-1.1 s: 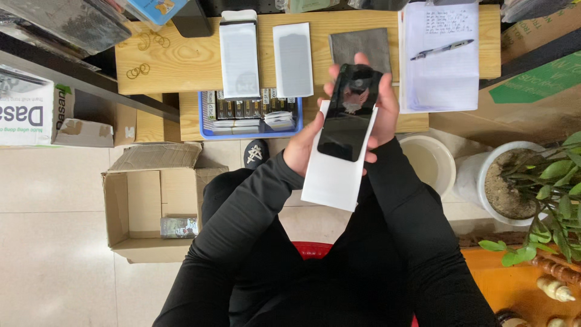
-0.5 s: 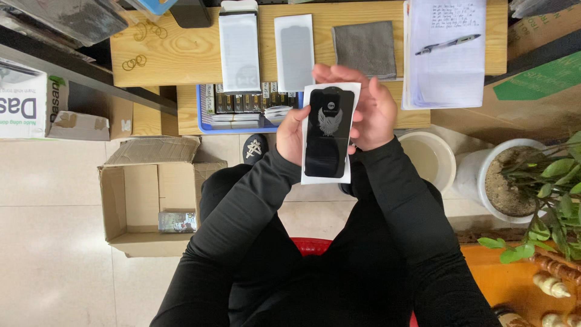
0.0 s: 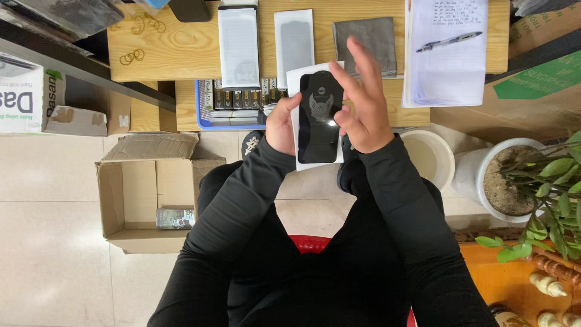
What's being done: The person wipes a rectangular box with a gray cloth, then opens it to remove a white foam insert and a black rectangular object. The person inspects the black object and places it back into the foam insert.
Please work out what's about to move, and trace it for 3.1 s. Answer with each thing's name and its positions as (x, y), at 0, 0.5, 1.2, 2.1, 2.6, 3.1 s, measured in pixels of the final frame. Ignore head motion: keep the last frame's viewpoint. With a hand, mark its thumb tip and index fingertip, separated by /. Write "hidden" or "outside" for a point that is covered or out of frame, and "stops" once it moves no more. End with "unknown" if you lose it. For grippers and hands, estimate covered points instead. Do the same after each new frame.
black glass screen protector: (320, 118) (275, 89) (313, 113) (318, 124) (281, 90) (289, 92)
white foam sleeve: (318, 118) (255, 88) (308, 111) (304, 82) (254, 57) (268, 57)
left hand: (300, 99)/(330, 102) (249, 71)/(285, 55) (295, 91)/(326, 85) (305, 94)/(337, 91) (251, 66)/(271, 42) (264, 71)/(286, 46)
right hand: (342, 111)/(330, 69) (289, 181)/(265, 147) (336, 121)/(332, 68) (338, 120)/(322, 77) (290, 180)/(267, 144) (299, 173)/(269, 151)

